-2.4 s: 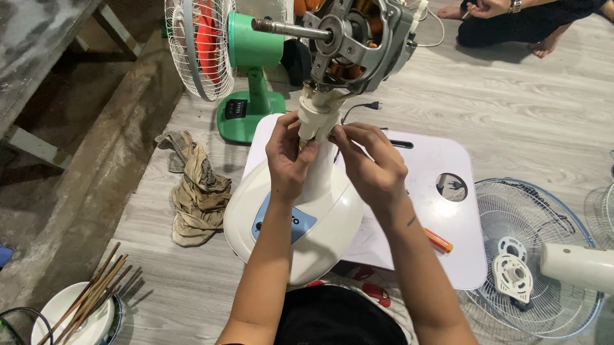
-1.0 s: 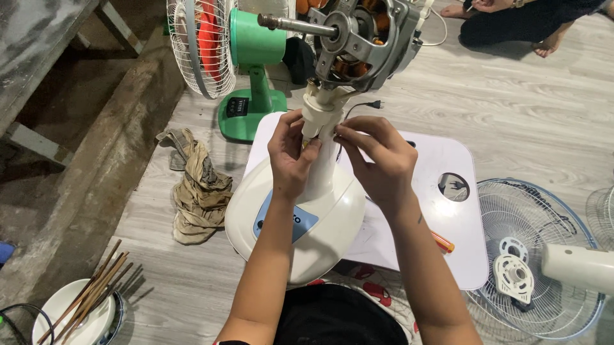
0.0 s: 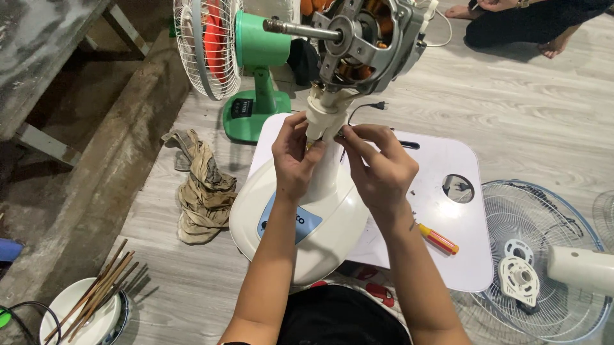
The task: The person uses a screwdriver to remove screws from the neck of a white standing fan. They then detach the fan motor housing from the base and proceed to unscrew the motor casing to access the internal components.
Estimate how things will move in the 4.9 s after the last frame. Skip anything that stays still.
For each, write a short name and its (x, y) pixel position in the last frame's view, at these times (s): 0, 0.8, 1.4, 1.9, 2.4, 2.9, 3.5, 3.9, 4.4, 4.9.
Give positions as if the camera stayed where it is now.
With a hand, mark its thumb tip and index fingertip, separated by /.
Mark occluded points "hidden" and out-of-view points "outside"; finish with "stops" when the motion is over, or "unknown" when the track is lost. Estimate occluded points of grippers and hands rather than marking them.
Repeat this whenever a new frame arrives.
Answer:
right hand: (343, 133)/(344, 132) (343, 132)/(342, 140) (349, 146)/(356, 141) (346, 145)/(350, 170) (345, 132)/(349, 151) (340, 149)/(359, 168) (347, 128)/(344, 155) (357, 154)/(349, 135) (343, 144)/(347, 160) (345, 140)/(340, 165)

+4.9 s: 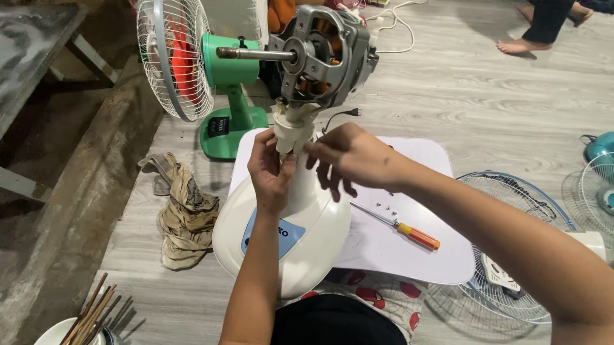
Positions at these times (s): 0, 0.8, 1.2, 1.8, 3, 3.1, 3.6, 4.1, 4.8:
left hand: (296, 154)/(286, 128) (295, 154)/(285, 127) (297, 154)/(285, 126) (299, 155)/(288, 127) (317, 161)/(285, 130) (315, 158)/(287, 130) stops
right hand: (314, 146)/(313, 171) (313, 140)/(307, 167) (329, 155)/(327, 146) (316, 153)/(314, 156) (318, 156)/(331, 151) (318, 159)/(327, 166) (331, 157)/(320, 139) (312, 142)/(321, 170) (316, 132)/(316, 164)

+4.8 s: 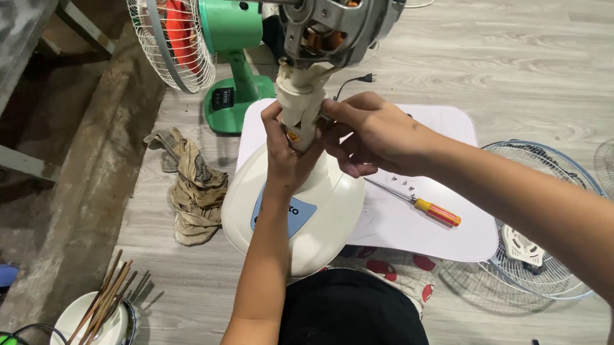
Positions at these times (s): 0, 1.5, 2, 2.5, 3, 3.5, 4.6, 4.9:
white Senko fan with exposed motor: (300, 144) (300, 154) (306, 138) (315, 135) (305, 144) (304, 148) stops
small metal nut: hidden hidden hidden (218, 229) (314, 203) (396, 181) stops
left hand: (322, 132)/(291, 101) (321, 144)/(319, 103) (218, 166)/(247, 160) (223, 159)/(248, 158) (222, 165)/(245, 160) (275, 152)/(269, 100) (301, 134)/(291, 73) (304, 132)/(291, 74)
right hand: (328, 103)/(328, 140) (426, 206)/(427, 191) (376, 217)/(375, 204) (358, 215)/(359, 209) (220, 228)/(220, 227) (395, 186)/(400, 179) (334, 123)/(345, 124) (336, 130)/(336, 115)

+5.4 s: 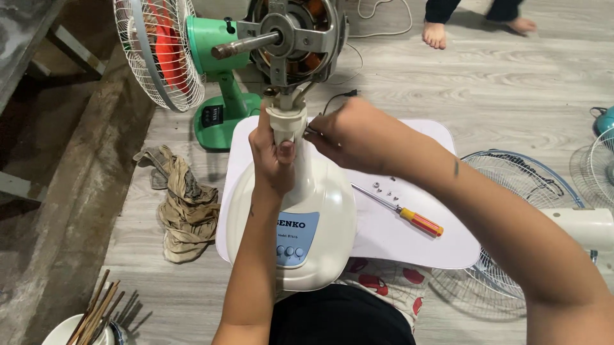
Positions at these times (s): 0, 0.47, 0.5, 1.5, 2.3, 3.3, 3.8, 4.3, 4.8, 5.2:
white Senko fan with exposed motor: (293, 163) (292, 161) (291, 162) (295, 159) (295, 159) (295, 160) (294, 156) (292, 156) (295, 153) (276, 147)
long silver bolt: (310, 130) (308, 125) (307, 128) (307, 125) hidden (304, 132) (343, 161) (395, 181) (425, 168) (425, 168)
left hand: (288, 148)/(280, 92) (290, 149)/(289, 93) (290, 148)/(292, 93) (290, 147)/(284, 90) (291, 148)/(282, 92) (293, 146)/(283, 90) (293, 138)/(281, 89) (291, 139)/(283, 88) (313, 148)/(318, 125) (303, 132)/(293, 115)
right hand: (314, 139)/(332, 143) (315, 120)/(318, 151) (312, 123)/(316, 152) (312, 121)/(319, 146) (332, 139)/(317, 120) (322, 130)/(315, 143) (361, 169)/(369, 162) (392, 186)/(401, 190) (413, 214)/(418, 207) (412, 218)/(418, 211)

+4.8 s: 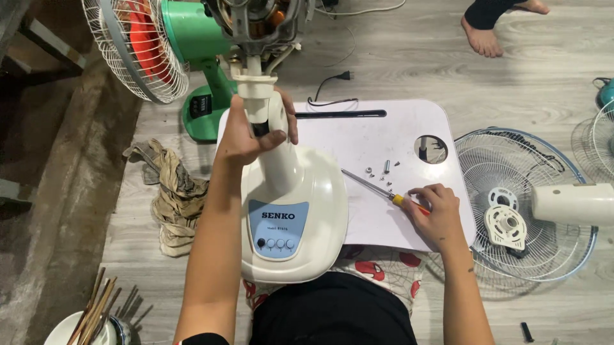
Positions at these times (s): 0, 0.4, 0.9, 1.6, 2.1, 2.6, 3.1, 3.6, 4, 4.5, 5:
white Senko fan with exposed motor: (272, 144) (251, 139) (234, 145) (232, 133) (231, 134) (231, 137) (231, 138) (230, 137) (229, 137) (236, 133) (240, 137)
screwdriver with red and yellow handle: (393, 197) (401, 193) (407, 190) (407, 197) (405, 199) (408, 200) (428, 198) stops
left hand: (288, 139)/(294, 113) (276, 122)/(266, 104) (258, 107)/(218, 93) (201, 117)/(211, 113) (102, 95)/(122, 40) (174, 71)/(144, 20) (158, 105)/(131, 38) (234, 113)/(232, 64) (235, 111)/(222, 58) (251, 91)/(229, 58) (255, 85)/(226, 58)

